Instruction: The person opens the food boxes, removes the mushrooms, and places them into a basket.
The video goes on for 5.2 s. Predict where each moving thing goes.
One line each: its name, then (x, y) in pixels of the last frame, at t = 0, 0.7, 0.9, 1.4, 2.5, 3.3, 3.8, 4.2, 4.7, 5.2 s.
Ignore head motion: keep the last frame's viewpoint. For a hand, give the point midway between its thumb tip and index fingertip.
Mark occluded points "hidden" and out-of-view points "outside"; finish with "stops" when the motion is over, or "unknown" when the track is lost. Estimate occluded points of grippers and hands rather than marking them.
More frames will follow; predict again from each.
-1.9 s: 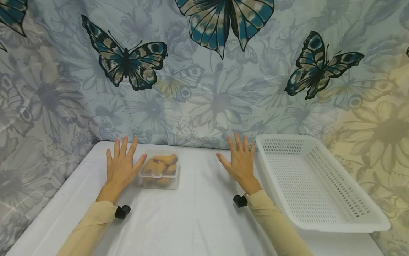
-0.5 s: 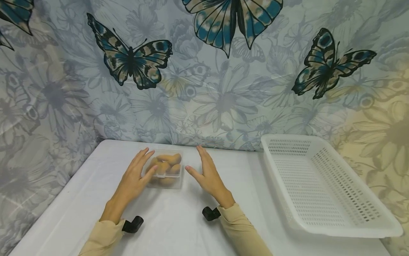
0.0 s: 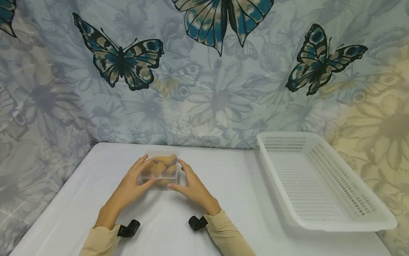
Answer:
left hand: (160, 169) (161, 175) (162, 175) (162, 175) (164, 178) (163, 179) (163, 180) (163, 179) (157, 173) (142, 165)

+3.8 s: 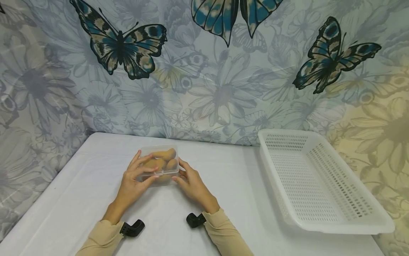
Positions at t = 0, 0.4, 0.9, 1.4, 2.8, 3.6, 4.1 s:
left hand: (162, 175) (162, 174) (156, 168) (140, 159) (150, 163) (151, 169) (151, 168)
right hand: (179, 168) (180, 168) (182, 168) (182, 173) (183, 175) (189, 165) (184, 163)

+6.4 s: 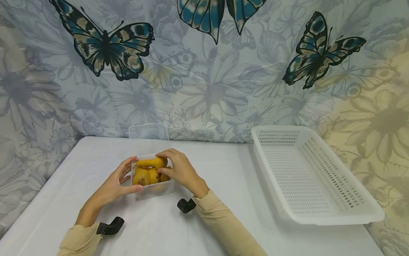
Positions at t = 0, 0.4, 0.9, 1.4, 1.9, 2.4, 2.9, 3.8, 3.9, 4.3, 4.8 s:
yellow mushroom with small cap: (153, 163) (153, 158) (167, 155) (184, 152) (205, 152) (225, 151) (244, 154) (284, 168) (286, 169) (299, 178) (302, 191)
right hand: (161, 163) (163, 160) (178, 156) (195, 154) (215, 154) (234, 154) (253, 158) (292, 171) (295, 172) (307, 180) (309, 192)

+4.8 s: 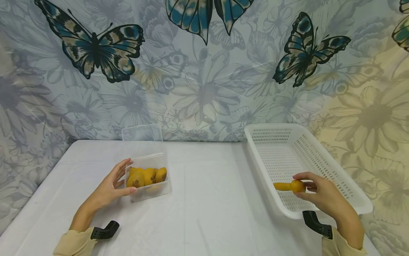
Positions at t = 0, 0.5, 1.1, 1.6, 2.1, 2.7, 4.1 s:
yellow mushroom with small cap: (289, 186) (286, 201) stops
right hand: (300, 188) (297, 188) (284, 181) (275, 179) (258, 182) (224, 182) (165, 177)

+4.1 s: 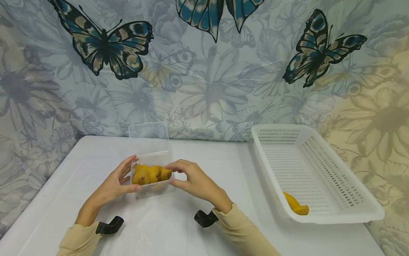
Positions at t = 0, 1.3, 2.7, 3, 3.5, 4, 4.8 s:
yellow mushroom with wide cap: (141, 176) (142, 176) (154, 162) (164, 158) (182, 155) (202, 155) (240, 160)
right hand: (171, 176) (146, 175) (158, 169) (168, 164) (188, 160) (208, 160) (247, 168)

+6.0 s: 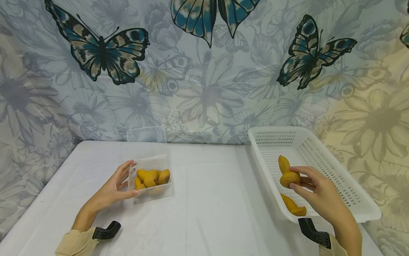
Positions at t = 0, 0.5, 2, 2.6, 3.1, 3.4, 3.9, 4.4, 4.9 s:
yellow mushroom with wide cap: (288, 173) (290, 179) (293, 180) stops
right hand: (296, 179) (299, 184) (264, 181) (219, 180) (186, 177) (175, 173) (162, 174) (153, 178) (153, 180)

